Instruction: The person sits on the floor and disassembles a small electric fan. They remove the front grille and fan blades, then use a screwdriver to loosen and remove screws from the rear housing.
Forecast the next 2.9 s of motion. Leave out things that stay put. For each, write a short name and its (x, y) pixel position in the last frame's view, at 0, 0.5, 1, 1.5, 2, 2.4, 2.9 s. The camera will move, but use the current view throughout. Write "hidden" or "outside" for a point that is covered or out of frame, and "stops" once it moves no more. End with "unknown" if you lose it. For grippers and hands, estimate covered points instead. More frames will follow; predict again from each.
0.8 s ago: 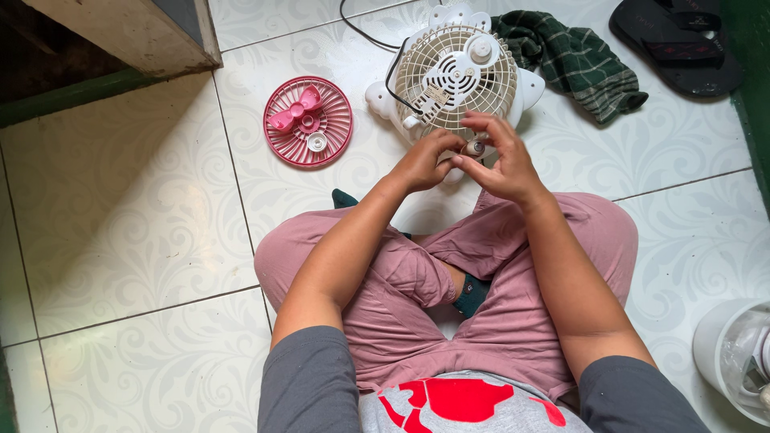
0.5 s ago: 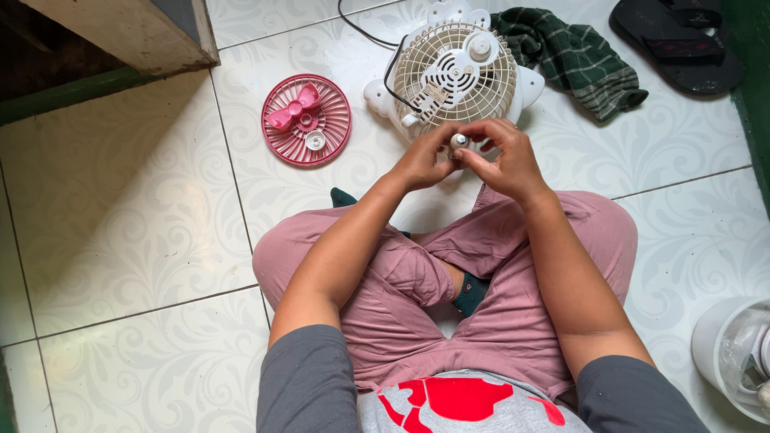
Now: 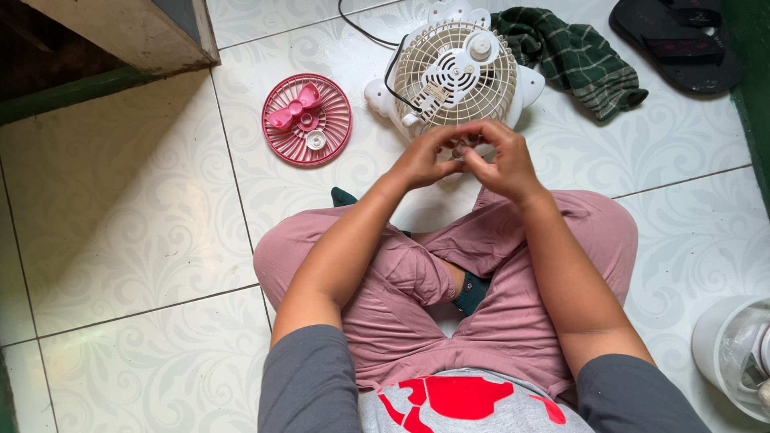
small white cylindrical fan part: (462, 148) (465, 145) (466, 144) (469, 142) (469, 137) (475, 140) (467, 139)

